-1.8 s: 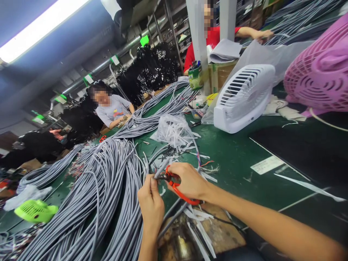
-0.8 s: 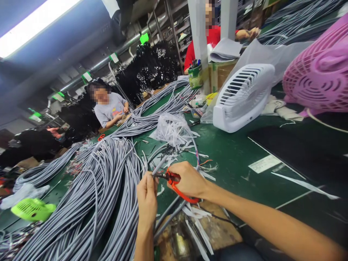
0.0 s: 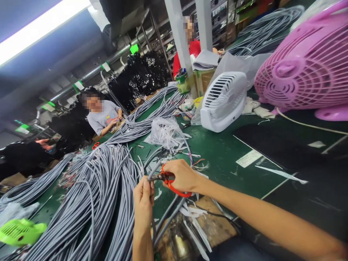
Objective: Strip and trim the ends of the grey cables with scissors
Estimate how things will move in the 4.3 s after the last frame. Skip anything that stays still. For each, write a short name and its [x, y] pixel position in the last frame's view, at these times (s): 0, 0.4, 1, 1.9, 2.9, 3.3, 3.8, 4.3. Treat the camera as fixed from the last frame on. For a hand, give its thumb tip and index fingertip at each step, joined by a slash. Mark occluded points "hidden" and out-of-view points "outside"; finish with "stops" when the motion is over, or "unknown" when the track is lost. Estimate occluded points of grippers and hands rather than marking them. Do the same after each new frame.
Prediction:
red-handled scissors: [167, 179] [175, 163] [173, 171] [167, 184] [170, 184] [169, 184] [170, 179] [172, 175]
grey cable: [150, 177] [146, 175] [167, 181] [146, 179] [148, 177] [148, 179] [149, 177] [155, 175]
left hand: [148, 178]/[150, 193] [145, 178]/[150, 187] [167, 185]/[168, 201] [143, 181]/[149, 193] [145, 179]/[150, 192] [146, 182]/[147, 178] [150, 179]/[153, 189] [157, 177]/[161, 184]
right hand: [166, 180]/[168, 181] [159, 163]/[169, 170] [153, 172]/[162, 182] [157, 187]/[168, 186] [167, 183]/[172, 187] [165, 183]/[170, 187] [165, 179]/[171, 182] [158, 172]/[173, 177]

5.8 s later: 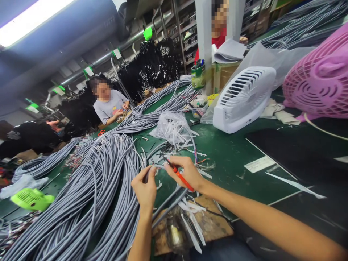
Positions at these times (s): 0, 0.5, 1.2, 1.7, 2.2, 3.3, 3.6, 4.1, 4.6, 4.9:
red-handled scissors: [176, 171] [181, 156] [171, 173] [172, 173] [172, 174] [171, 175] [171, 173] [181, 159] [179, 155] [169, 172]
grey cable: [154, 167] [160, 166] [148, 168] [148, 167] [149, 166] [145, 166] [145, 166] [164, 170] [161, 169] [145, 166]
left hand: [154, 167]/[156, 167] [158, 166]/[163, 177] [150, 170]/[150, 165] [149, 168]/[149, 167] [149, 168]/[151, 168] [143, 166]/[148, 175] [144, 166]/[148, 174] [163, 168]/[160, 185] [161, 171]/[164, 170] [145, 170]/[145, 166]
right hand: [165, 165]/[177, 173] [165, 152]/[177, 162] [163, 175]/[172, 178] [162, 173]/[176, 177] [165, 174]/[173, 178] [166, 173]/[174, 180] [163, 172]/[175, 176] [165, 157]/[171, 162] [166, 154]/[175, 162] [155, 175]/[170, 176]

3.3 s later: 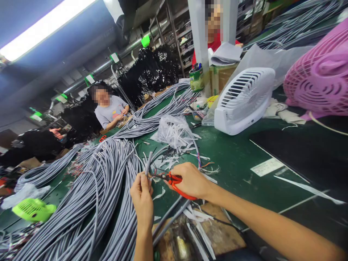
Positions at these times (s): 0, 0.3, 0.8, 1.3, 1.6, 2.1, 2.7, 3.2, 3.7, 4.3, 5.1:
red-handled scissors: [174, 181] [174, 179] [185, 164] [182, 160] [172, 179] [174, 182] [174, 185] [175, 181] [175, 184] [177, 170] [195, 170]
grey cable: [147, 173] [147, 173] [167, 177] [163, 176] [147, 173] [148, 174] [148, 178] [149, 173] [145, 178] [151, 169] [169, 181]
left hand: [145, 173]/[150, 183] [146, 173]/[150, 182] [166, 175]/[163, 193] [163, 178]/[167, 177] [147, 177]/[147, 173] [148, 177]/[149, 174] [146, 179]/[150, 187] [147, 175]/[151, 183] [141, 180]/[144, 192] [150, 171]/[155, 173] [166, 180]/[169, 196]
right hand: [169, 180]/[178, 186] [166, 179]/[178, 183] [167, 164]/[174, 168] [168, 160]/[178, 167] [158, 182]/[173, 182] [159, 187]/[176, 187] [164, 184]/[179, 189] [173, 177]/[180, 185] [161, 188]/[183, 182] [173, 170]/[182, 172] [164, 163]/[177, 173]

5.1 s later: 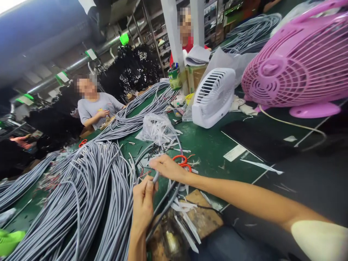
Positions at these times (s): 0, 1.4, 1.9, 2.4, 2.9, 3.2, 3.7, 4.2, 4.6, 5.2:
grey cable: [155, 179] [136, 169] [137, 170] [140, 167] [138, 170] [133, 171] [138, 172] [149, 173] [138, 175] [141, 174]
small dark snips: [178, 121] [178, 121] [178, 121] [178, 121] [170, 135] [164, 145] [152, 168] [158, 162] [154, 172] [156, 172]
left hand: [152, 179]/[156, 194] [137, 173]/[137, 165] [140, 173]/[138, 166] [144, 172]/[141, 167] [140, 173]/[138, 168] [134, 175]/[139, 173] [140, 176]/[139, 173] [150, 175]/[150, 181] [138, 176]/[140, 181] [142, 176]/[143, 180]
right hand: [149, 162]/[162, 170] [161, 170]/[163, 170] [167, 174]/[167, 173] [167, 167]/[164, 167] [170, 130]/[171, 125] [179, 128]/[175, 127] [144, 172]/[144, 171] [149, 161]/[150, 170] [147, 171]/[144, 178] [146, 171]/[153, 183]

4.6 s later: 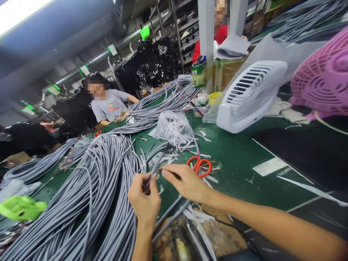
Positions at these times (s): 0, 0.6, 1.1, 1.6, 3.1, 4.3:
grey cable: [152, 173] [156, 173] [156, 171] [155, 176] [174, 174] [153, 179]
small dark snips: [171, 173] [174, 174] [173, 175] [175, 177] [192, 165] [172, 176]
left hand: [152, 175]/[153, 180] [156, 175]/[157, 180] [155, 174]/[157, 177] [154, 172]/[155, 183] [171, 177]/[169, 193] [147, 176]/[153, 187]
right hand: [162, 171]/[158, 177] [161, 170]/[167, 184] [160, 170]/[161, 183] [162, 173]/[157, 179] [170, 167]/[171, 167] [160, 176]/[163, 183]

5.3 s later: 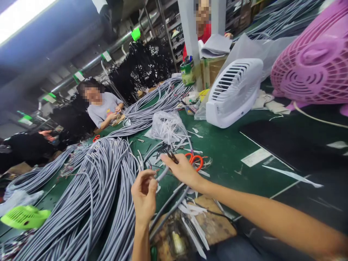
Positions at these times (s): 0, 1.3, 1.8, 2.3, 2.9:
grey cable: [159, 178] [159, 179] [148, 177] [150, 174] [149, 174]
small dark snips: [171, 156] [162, 166] [163, 167] [168, 162] [166, 174]
left hand: [154, 177]/[157, 177] [160, 183]/[167, 185] [144, 178]/[149, 191] [148, 177]/[155, 184] [149, 178]/[152, 173]
right hand: [158, 155]/[172, 169] [153, 170]/[166, 179] [153, 165]/[161, 180] [159, 161]/[158, 161] [156, 172]/[155, 177]

